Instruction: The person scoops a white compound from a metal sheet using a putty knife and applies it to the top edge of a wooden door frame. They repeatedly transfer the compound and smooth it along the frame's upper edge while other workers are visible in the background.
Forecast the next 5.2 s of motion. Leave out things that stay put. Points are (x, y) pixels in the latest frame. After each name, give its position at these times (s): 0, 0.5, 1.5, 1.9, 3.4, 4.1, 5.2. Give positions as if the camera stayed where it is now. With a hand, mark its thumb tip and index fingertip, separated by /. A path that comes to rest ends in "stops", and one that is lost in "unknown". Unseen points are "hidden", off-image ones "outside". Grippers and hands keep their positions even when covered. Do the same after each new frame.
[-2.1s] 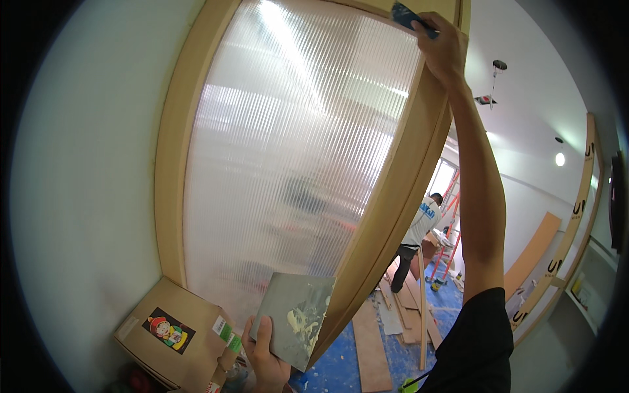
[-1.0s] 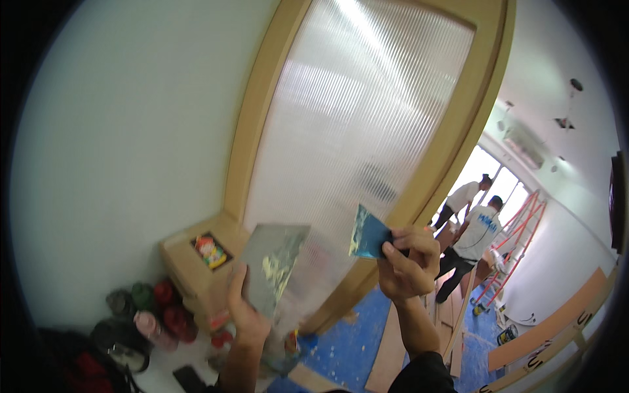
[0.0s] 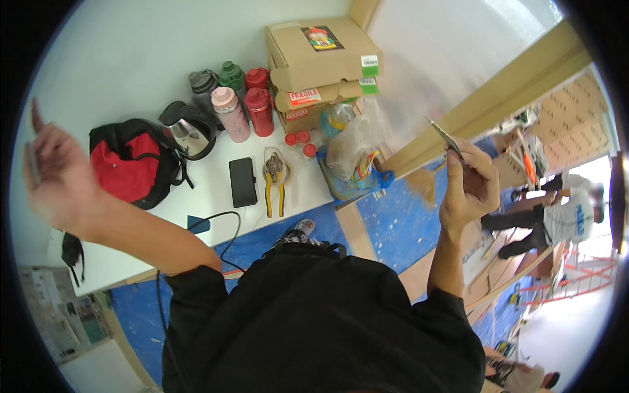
gray metal sheet with putty: (33, 164) (90, 119) (341, 73) (290, 96) (280, 92) (291, 104) (295, 15)
blue putty knife: (447, 140) (439, 130) (481, 137) (373, 122) (319, 115) outside (321, 33)
right hand: (450, 153)/(464, 154) (439, 139)/(449, 133) (477, 142)/(501, 139) (358, 124)/(354, 105) (325, 122)/(316, 104) outside (333, 34)/(321, 20)

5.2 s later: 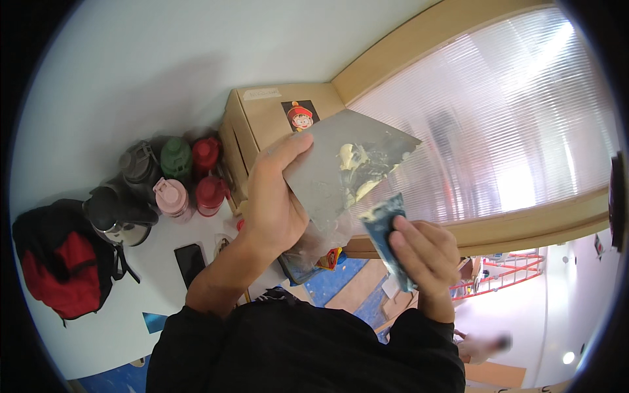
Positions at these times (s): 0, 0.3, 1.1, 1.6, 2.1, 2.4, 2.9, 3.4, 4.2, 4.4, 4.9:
gray metal sheet with putty: (346, 165) (343, 172) (327, 165) (340, 177) (351, 186) (355, 186) (361, 182) (360, 184) (353, 184) (356, 185) (362, 187)
blue putty knife: (390, 239) (421, 232) (451, 171) hidden hidden hidden hidden hidden hidden hidden hidden
left hand: (301, 137)/(325, 134) (305, 138)/(322, 134) (298, 167)/(292, 136) (319, 181)/(312, 155) (324, 191)/(321, 166) (324, 184)/(322, 165) (332, 176)/(331, 164) (333, 179)/(330, 167) (328, 198)/(324, 168) unknown
right hand: (399, 239)/(401, 228) (414, 234)/(425, 216) (461, 171)/(455, 166) unknown

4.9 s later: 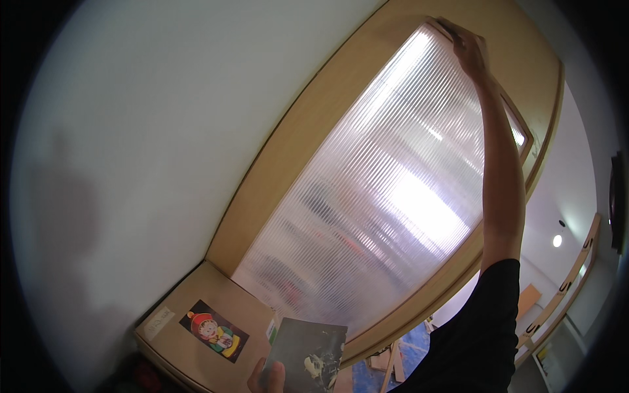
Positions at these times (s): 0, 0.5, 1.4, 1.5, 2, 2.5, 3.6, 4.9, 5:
gray metal sheet with putty: (307, 357) (304, 357) (323, 359) (334, 370) outside outside (308, 356) (318, 339) (317, 340)
blue putty knife: (444, 28) (448, 26) (468, 270) (449, 327) outside outside (426, 50) (420, 36) (431, 33)
left hand: (293, 379)/(270, 357) (291, 381)/(269, 358) (283, 373)/(291, 348) (293, 386)/(304, 363) outside outside (292, 375)/(278, 359) (297, 343)/(302, 343) (296, 343)/(301, 342)
right hand: (453, 32)/(440, 17) (455, 30)/(450, 21) (474, 271)/(476, 259) (452, 342)/(459, 338) outside outside (423, 54)/(420, 42) (430, 38)/(417, 25) (433, 35)/(423, 23)

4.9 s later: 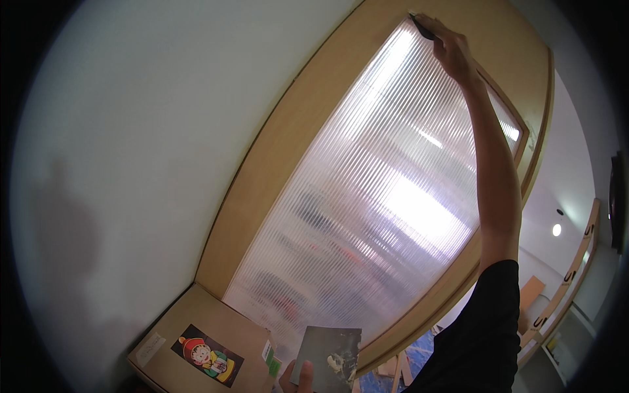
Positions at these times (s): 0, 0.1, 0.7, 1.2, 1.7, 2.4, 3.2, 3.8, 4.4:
blue putty knife: (423, 27) (434, 23) (428, 14) (433, 21) (425, 18) (431, 16) (423, 34) (422, 14) (438, 22)
right hand: (433, 28)/(419, 15) (436, 26)/(426, 13) (433, 16)/(426, 9) (435, 29)/(429, 15) (428, 20)/(424, 13) (435, 19)/(432, 14) (435, 38)/(424, 21) (426, 16)/(425, 12) (441, 26)/(437, 19)

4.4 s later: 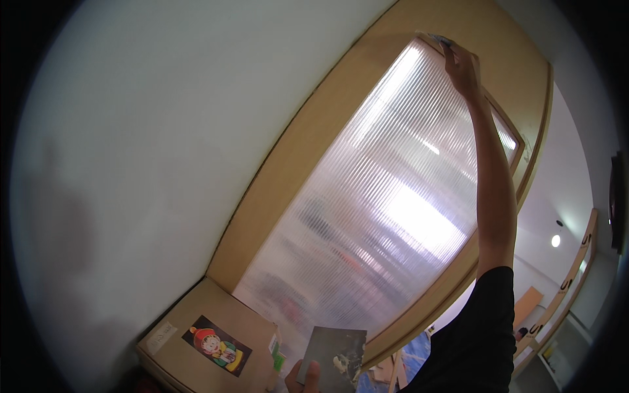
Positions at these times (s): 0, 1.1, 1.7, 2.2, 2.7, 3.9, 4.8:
gray metal sheet with putty: (333, 360) (334, 361) (336, 359) (387, 381) (380, 376) (379, 382) (371, 391)
blue putty knife: (442, 41) (439, 38) (494, 156) (429, 377) (446, 374) (437, 381) (423, 389)
left hand: (313, 365)/(320, 366) (312, 367)/(318, 365) (317, 367)/(310, 354) outside/(365, 382) (361, 384)/(358, 372) (369, 378)/(360, 366) (367, 381)/(350, 373)
right hand: (445, 45)/(442, 38) (443, 43)/(442, 41) (498, 162)/(498, 157) (426, 383)/(436, 379) (449, 384)/(453, 370) (436, 383)/(441, 376) (426, 385)/(424, 385)

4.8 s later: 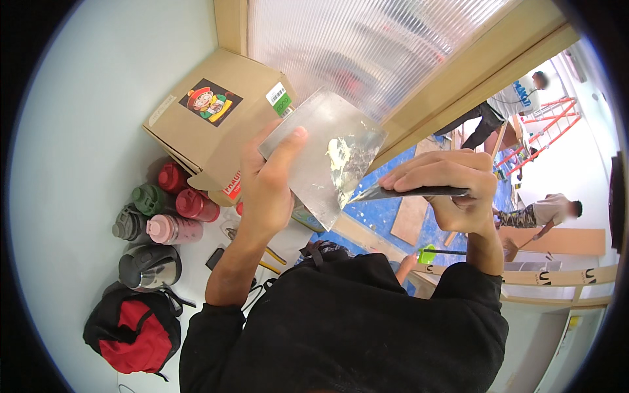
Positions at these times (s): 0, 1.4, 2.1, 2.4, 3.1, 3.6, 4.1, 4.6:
gray metal sheet with putty: (322, 154) (313, 143) (325, 150) (318, 150) (365, 150) (377, 151) (377, 145) (376, 142)
blue putty knife: (405, 193) (367, 211) (396, 211) (427, 161) hidden hidden hidden hidden
left hand: (298, 126)/(300, 118) (275, 127)/(290, 117) (291, 128)/(295, 113) (288, 134)/(290, 118) (341, 135)/(349, 132) (352, 137)/(350, 128) stops
right hand: (420, 192)/(402, 182) (379, 225)/(375, 212) (409, 224)/(409, 208) (443, 154)/(438, 145) unknown

